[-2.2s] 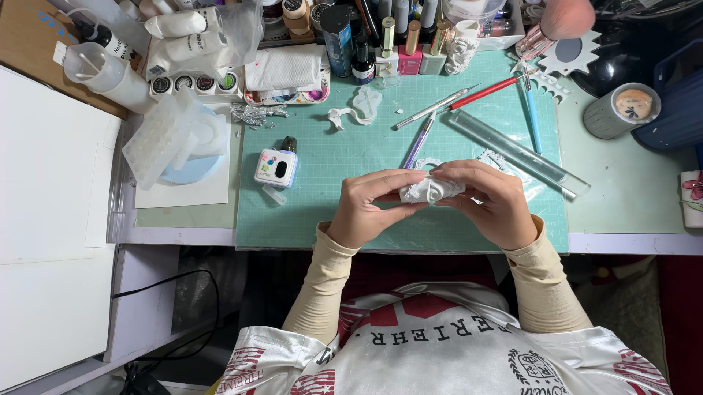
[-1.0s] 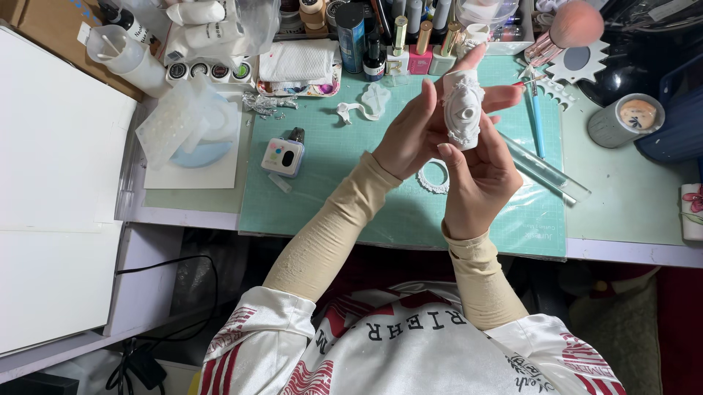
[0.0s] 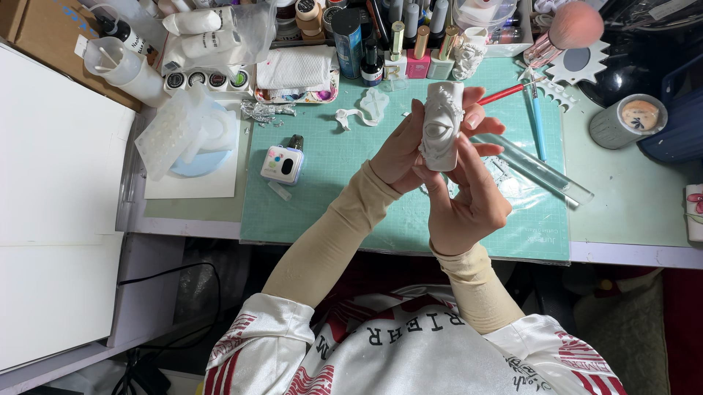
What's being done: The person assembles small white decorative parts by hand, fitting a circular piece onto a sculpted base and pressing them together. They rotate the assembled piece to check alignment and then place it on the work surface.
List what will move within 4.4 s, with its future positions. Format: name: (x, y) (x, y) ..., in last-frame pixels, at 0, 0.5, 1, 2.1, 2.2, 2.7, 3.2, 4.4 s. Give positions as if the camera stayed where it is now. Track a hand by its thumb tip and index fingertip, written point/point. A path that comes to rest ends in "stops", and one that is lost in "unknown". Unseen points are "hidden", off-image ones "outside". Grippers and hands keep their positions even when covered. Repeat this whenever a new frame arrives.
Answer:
left hand: (409, 98)/(480, 95) (407, 91)/(472, 99) (429, 95)/(473, 96) (429, 96)/(474, 104) (428, 94)/(475, 104) (416, 87)/(472, 90) (427, 87)/(474, 105) (430, 92)/(464, 108)
right hand: (423, 164)/(464, 137) (469, 162)/(477, 137) (480, 119)/(477, 119) (481, 123)/(478, 125) (481, 123)/(478, 125) (464, 133)/(466, 125) (470, 131)/(465, 122) (459, 136)/(464, 121)

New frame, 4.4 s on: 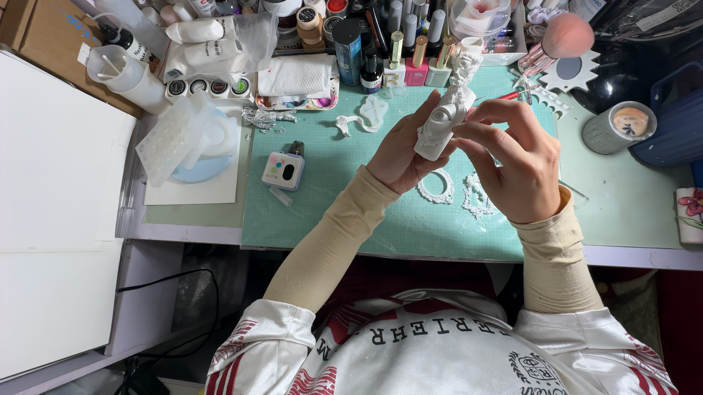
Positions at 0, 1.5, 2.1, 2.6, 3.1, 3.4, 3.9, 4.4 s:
white sculpted decorative piece: (444, 122) (448, 126) (451, 121) (454, 116) (454, 114) (456, 115) stops
left hand: (426, 98)/(460, 112) (428, 98)/(474, 106) (427, 104)/(456, 108) (430, 109)/(457, 89) (434, 116)/(455, 90) (422, 108)/(456, 91) (436, 108)/(460, 98) (439, 111)/(450, 77)
right hand: (455, 140)/(459, 125) (456, 156)/(459, 142) (444, 160)/(468, 109) (443, 159)/(483, 107) (451, 150)/(480, 105) (454, 146)/(479, 107) (458, 147)/(474, 108) (464, 144)/(480, 105)

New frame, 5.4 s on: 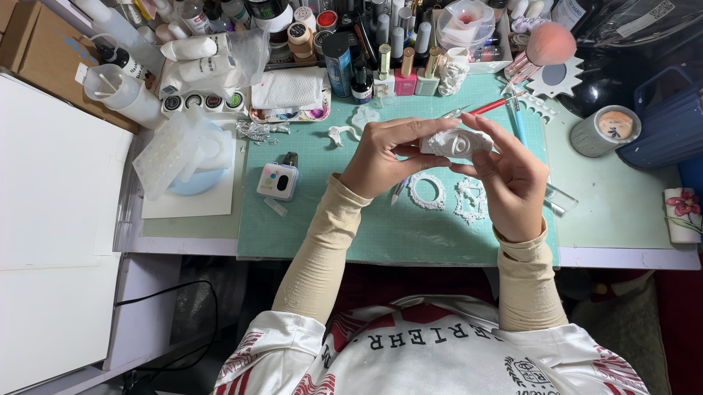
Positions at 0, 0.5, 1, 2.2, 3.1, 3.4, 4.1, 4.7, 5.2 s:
white sculpted decorative piece: (455, 144) (448, 151) (444, 155) (448, 150) (446, 152) (444, 156) (440, 162) (448, 154) (453, 159)
left hand: (443, 164)/(456, 122) (439, 167)/(451, 133) (435, 171)/(446, 139) (441, 168)/(448, 135) (437, 177)/(449, 134) (435, 175)/(447, 140) (429, 175)/(444, 146) (426, 165)/(439, 133) (429, 171)/(443, 137)
right hand: (476, 151)/(476, 116) (456, 166)/(460, 135) (461, 168)/(457, 138) (482, 148)/(468, 132) (449, 169)/(457, 140) (450, 175)/(456, 142) (447, 178)/(451, 149) (458, 177)/(464, 138) (463, 187)/(477, 143)

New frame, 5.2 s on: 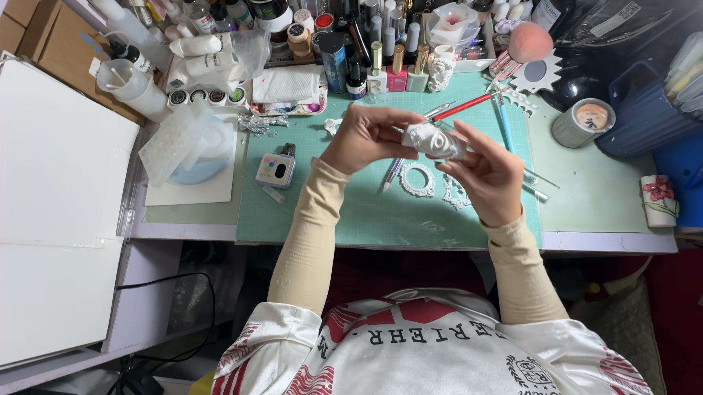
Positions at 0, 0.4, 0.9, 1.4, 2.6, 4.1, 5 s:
white sculpted decorative piece: (434, 142) (475, 175) (428, 92) (403, 65) (406, 88) (414, 86) (412, 85)
left hand: (413, 154)/(425, 121) (455, 192)/(476, 152) (412, 108)/(425, 75) (379, 60)/(376, 22) (396, 84)/(402, 47) (407, 98)/(401, 58) (400, 92)/(401, 64)
right hand: (444, 168)/(456, 126) (482, 191)/(501, 163) (445, 118)/(453, 81) (408, 94)/(417, 62) (405, 116)/(396, 95) (419, 113)/(405, 104) (418, 109)/(407, 104)

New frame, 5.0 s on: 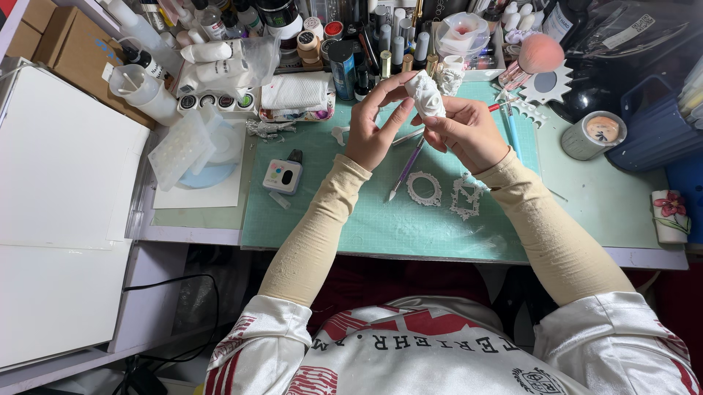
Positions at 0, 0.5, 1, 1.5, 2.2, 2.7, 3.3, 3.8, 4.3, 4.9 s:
white sculpted decorative piece: (425, 97) (421, 100) (420, 102) (422, 100) (428, 89) (442, 82) (443, 86) stops
left hand: (412, 103)/(414, 75) (408, 110)/(406, 78) (406, 112)/(407, 80) (410, 116)/(411, 75) (412, 106)/(415, 66) (424, 134)/(403, 65) (441, 171)/(423, 90) (442, 172)/(427, 88) (436, 165)/(425, 87) (434, 160)/(421, 79)
right hand: (431, 121)/(419, 115) (425, 125)/(415, 118) (424, 127)/(413, 112) (423, 126)/(414, 108) (432, 112)/(423, 95) (438, 115)/(465, 57) (441, 117)/(468, 70) (437, 124)/(462, 78) (432, 126)/(459, 73) (433, 126)/(464, 69)

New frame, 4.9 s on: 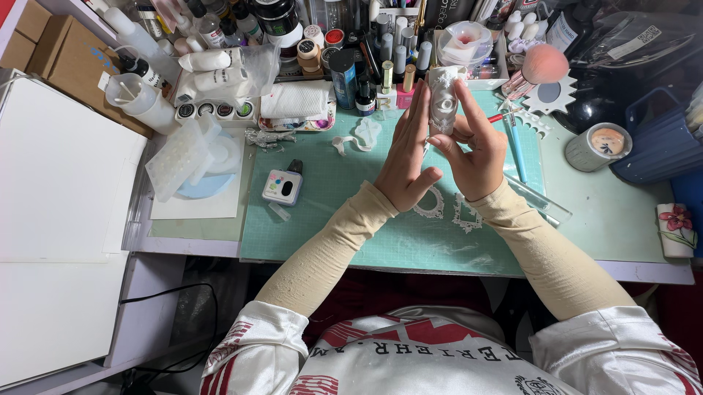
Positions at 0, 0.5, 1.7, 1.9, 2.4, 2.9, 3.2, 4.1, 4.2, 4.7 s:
white sculpted decorative piece: (443, 101) (435, 96) (432, 94) (433, 95) (433, 96) (431, 97) (433, 98) (429, 104) stops
left hand: (435, 172)/(422, 91) (431, 130)/(414, 82) (425, 127)/(420, 82) (426, 125)/(422, 85) (425, 126)/(423, 84) (426, 127)/(420, 82) (427, 128)/(419, 83) (427, 128)/(422, 84) (427, 128)/(421, 83) (440, 149)/(409, 73)
right hand: (433, 137)/(465, 81) (440, 135)/(446, 77) (437, 127)/(450, 69) (442, 123)/(454, 66) (438, 127)/(450, 68) (436, 129)/(454, 65) (445, 121)/(456, 67) (437, 128)/(440, 78) (436, 128)/(440, 77) (437, 140)/(444, 77)

